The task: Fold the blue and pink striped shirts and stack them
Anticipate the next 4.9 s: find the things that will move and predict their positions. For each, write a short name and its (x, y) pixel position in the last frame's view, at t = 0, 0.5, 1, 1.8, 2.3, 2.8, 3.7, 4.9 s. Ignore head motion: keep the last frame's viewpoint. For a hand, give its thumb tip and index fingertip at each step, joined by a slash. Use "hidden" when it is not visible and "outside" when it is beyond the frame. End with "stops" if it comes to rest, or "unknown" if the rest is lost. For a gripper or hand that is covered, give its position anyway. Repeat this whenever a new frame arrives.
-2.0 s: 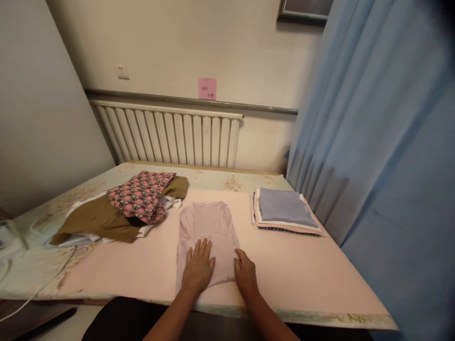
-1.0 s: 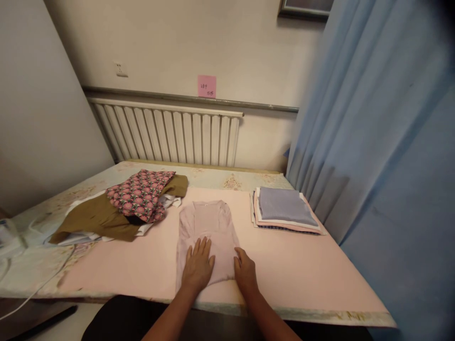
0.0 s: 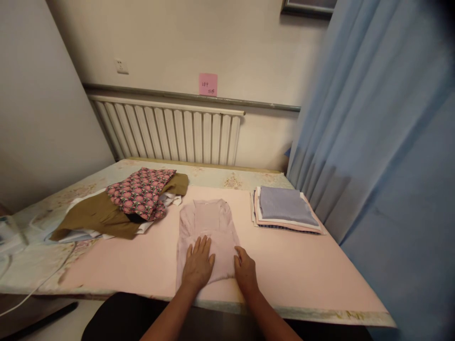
right hand: (238, 256)/(234, 247) (238, 256)/(234, 247) (238, 256)/(235, 247) (238, 256)/(234, 247) (238, 256)/(234, 247) (237, 252)/(235, 245) (231, 239)/(228, 230) (240, 232)/(236, 232)

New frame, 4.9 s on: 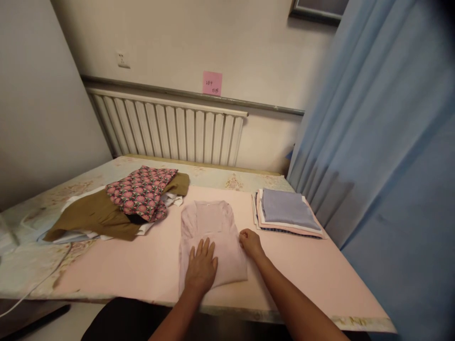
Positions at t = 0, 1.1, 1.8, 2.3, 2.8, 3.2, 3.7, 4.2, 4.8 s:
right hand: (243, 235)/(239, 235) (239, 239)/(240, 239) (241, 241)/(239, 240) (242, 240)/(239, 239) (242, 238)/(238, 230) (220, 255)/(219, 242) (219, 254)/(220, 241) (220, 257)/(221, 243) (220, 257)/(222, 245)

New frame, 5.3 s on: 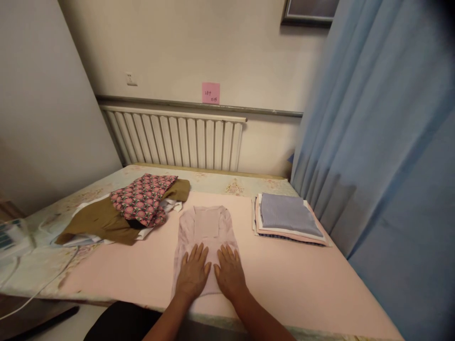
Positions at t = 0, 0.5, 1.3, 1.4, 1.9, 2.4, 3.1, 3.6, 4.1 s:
pale pink striped shirt: (206, 247) (206, 247) (206, 247) (206, 247) (206, 247) (206, 247) (205, 251) (211, 281) (210, 264)
left hand: (207, 263)/(208, 248) (207, 263)/(208, 249) (207, 263)/(208, 249) (207, 263)/(208, 249) (207, 264)/(208, 249) (202, 291)/(205, 266) (176, 292)/(190, 277) (179, 329)/(187, 316) (189, 242)/(190, 249)

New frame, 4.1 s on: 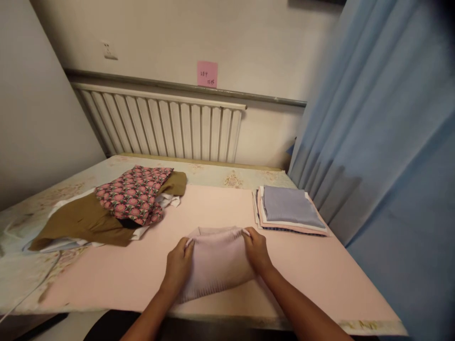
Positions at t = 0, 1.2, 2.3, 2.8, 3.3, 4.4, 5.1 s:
pale pink striped shirt: (217, 262) (216, 249) stops
left hand: (193, 241)/(193, 248) (214, 250)/(213, 237) (203, 254)/(202, 240) (203, 254)/(202, 240) (203, 253)/(202, 240) (202, 253)/(201, 240) (226, 249)/(225, 235)
right hand: (244, 232)/(241, 237) (223, 251)/(221, 238) (235, 252)/(234, 239) stops

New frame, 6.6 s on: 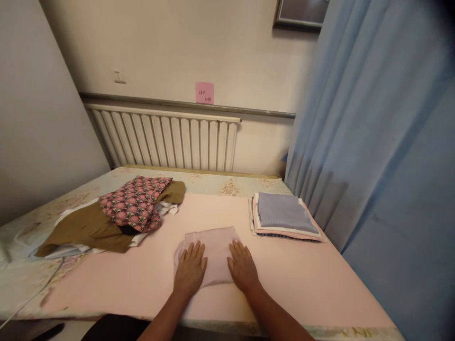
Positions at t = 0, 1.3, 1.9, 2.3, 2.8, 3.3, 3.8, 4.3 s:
left hand: (205, 258)/(204, 246) (204, 259)/(204, 246) (204, 259)/(204, 245) (204, 259)/(204, 245) (218, 254)/(216, 243) (222, 263)/(223, 249) (208, 263)/(207, 249) (199, 265)/(199, 250)
right hand: (230, 258)/(229, 245) (207, 265)/(206, 252) (211, 270)/(212, 253) (225, 266)/(224, 251) (230, 265)/(228, 251) (231, 265)/(228, 251) (232, 265)/(229, 251) (234, 260)/(232, 250)

